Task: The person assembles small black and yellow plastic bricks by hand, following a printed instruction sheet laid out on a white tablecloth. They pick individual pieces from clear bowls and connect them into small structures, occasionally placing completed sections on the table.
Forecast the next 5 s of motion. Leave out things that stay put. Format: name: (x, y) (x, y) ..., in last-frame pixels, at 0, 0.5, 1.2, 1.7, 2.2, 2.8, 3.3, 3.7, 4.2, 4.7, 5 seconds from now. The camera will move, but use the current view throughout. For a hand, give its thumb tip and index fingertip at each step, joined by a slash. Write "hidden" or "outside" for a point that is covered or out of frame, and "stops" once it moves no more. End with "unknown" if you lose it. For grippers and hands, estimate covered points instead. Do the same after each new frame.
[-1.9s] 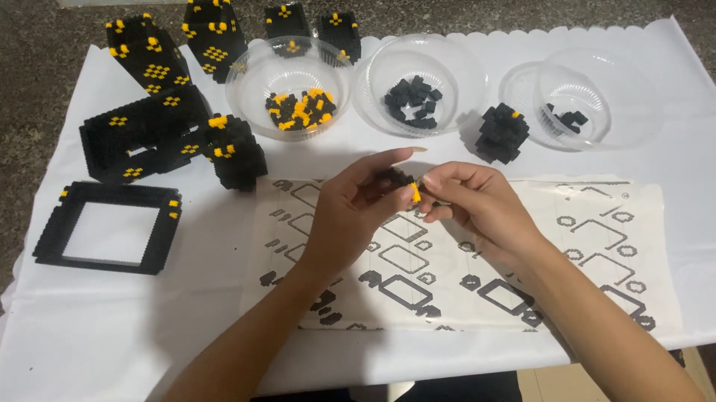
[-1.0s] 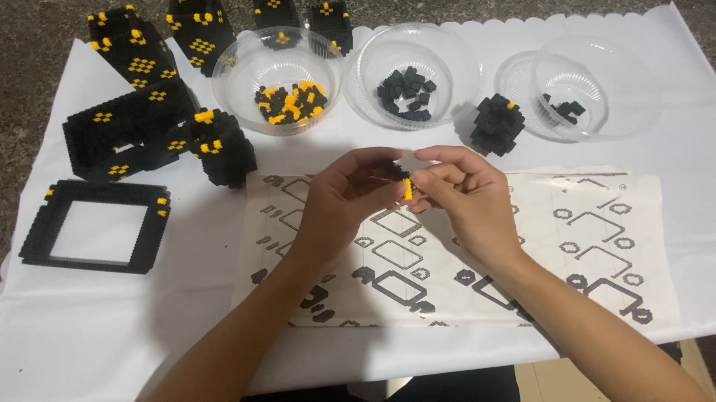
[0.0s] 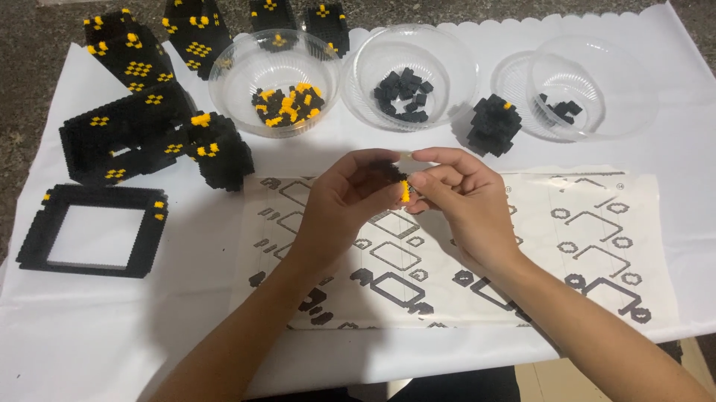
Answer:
small black and yellow brick assembly: (402, 185) (400, 185) (401, 186) (381, 189) (375, 228) (375, 230) stops
small white plastic hammer: hidden hidden hidden hidden (323, 213) (361, 221) (358, 221) (366, 217) (357, 220) (352, 214) (353, 213)
left hand: (399, 194)/(397, 159) (399, 194)/(396, 161) (401, 196)/(395, 166) (375, 210)/(367, 178) (309, 239)/(319, 211) (342, 249)/(361, 217) (336, 250)/(356, 220) (337, 256)/(357, 222) (336, 264)/(355, 225) (330, 265)/(350, 221) (324, 276)/(351, 221)
right hand: (415, 179)/(417, 158) (414, 180)/(415, 159) (412, 180)/(414, 160) (403, 193)/(393, 170) (391, 225)/(390, 218) (393, 223)/(382, 191) stops

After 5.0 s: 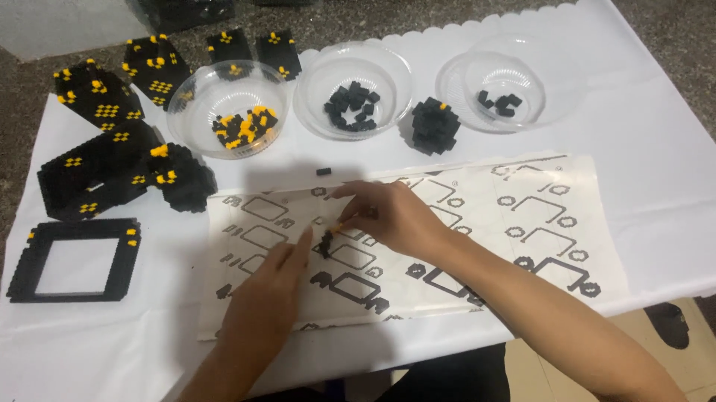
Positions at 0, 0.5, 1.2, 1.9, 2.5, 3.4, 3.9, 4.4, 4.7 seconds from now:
small black and yellow brick assembly: (328, 238) (330, 236) (306, 213) (200, 147) (173, 121) (152, 124) (287, 166) (308, 175) (299, 173)
small white plastic hammer: (314, 221) (292, 220) (288, 222) stops
left hand: (286, 282)/(306, 228) (267, 247)/(272, 223) (305, 212)/(320, 179) (195, 128)/(180, 104) (181, 126)/(168, 112) (151, 127)/(142, 119) (291, 169)/(282, 154) (304, 186)/(308, 167) (293, 178)/(298, 162)
right hand: (347, 226)/(334, 198) (362, 187)/(347, 171) (368, 160)/(369, 145) (360, 174)/(354, 163) (268, 131)/(268, 130) (240, 110)/(238, 111) (303, 213)/(303, 207) (326, 191)/(318, 179) (329, 189)/(323, 178)

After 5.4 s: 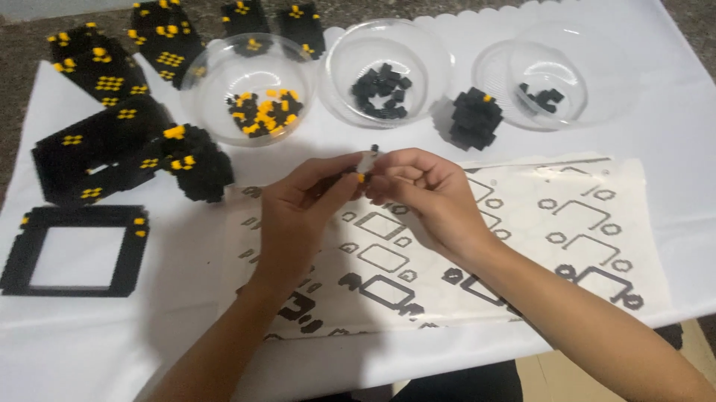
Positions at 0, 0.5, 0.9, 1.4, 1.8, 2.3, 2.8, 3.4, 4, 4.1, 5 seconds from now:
small black and yellow brick assembly: (357, 178) (361, 179) (362, 179) (361, 179) (362, 179) (361, 179) (362, 181) (361, 179) (312, 145) (313, 145) (350, 206)
left hand: (350, 179)/(356, 156) (355, 183)/(359, 156) (359, 185)/(359, 158) (358, 184)/(358, 162) (358, 184)/(358, 162) (359, 185)/(359, 159) (359, 185)/(359, 161) (359, 185)/(359, 164) (308, 149)/(304, 130) (309, 150)/(306, 129) (336, 207)/(348, 193)
right hand: (379, 186)/(373, 166) (382, 182)/(377, 164) (384, 183)/(379, 166) (382, 185)/(378, 167) (380, 186)/(378, 165) (381, 186)/(378, 167) (380, 186)/(376, 167) (378, 187)/(373, 167) (320, 247)/(311, 214) (315, 288)/(300, 257) (454, 271)/(438, 236)

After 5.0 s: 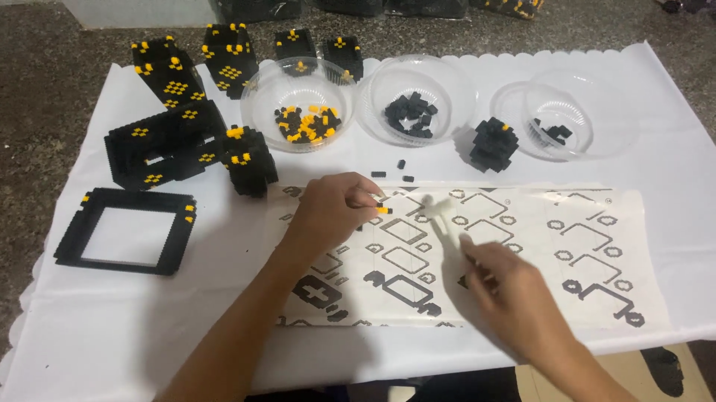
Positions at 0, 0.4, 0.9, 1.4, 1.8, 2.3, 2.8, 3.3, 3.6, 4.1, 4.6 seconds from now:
small white plastic hammer: (446, 220) (411, 208) (405, 210) (408, 207) (411, 203) (402, 212) (403, 207) (400, 213) (401, 209) (403, 215) (410, 210)
right hand: (471, 275)/(457, 243) (451, 239)/(437, 220) (452, 234)/(432, 216) (458, 235)/(436, 214) (461, 233)/(438, 209) (447, 244)/(427, 224) (446, 241)/(424, 215) (440, 244)/(421, 227) (444, 242)/(425, 222) (449, 246)/(427, 231) (458, 242)/(437, 222)

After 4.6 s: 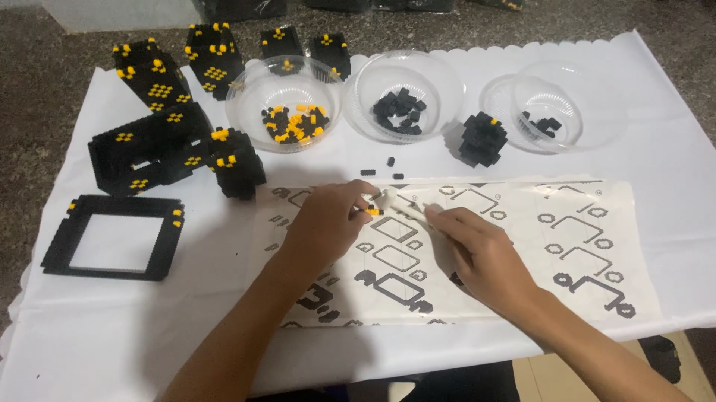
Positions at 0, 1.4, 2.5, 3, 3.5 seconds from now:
small black and yellow brick assembly: (371, 211) (356, 211) (361, 221) (364, 228) (364, 228)
small white plastic hammer: (401, 207) (379, 223) (394, 185) (386, 206) (381, 212)
left hand: (364, 214)/(370, 190) (352, 213)/(361, 194) (355, 207)/(359, 190) (349, 213)/(357, 199) (349, 213)/(355, 200)
right hand: (448, 238)/(427, 219) (403, 176)/(396, 163) (422, 189)/(413, 206) (411, 216)/(403, 223) (406, 214)/(410, 233)

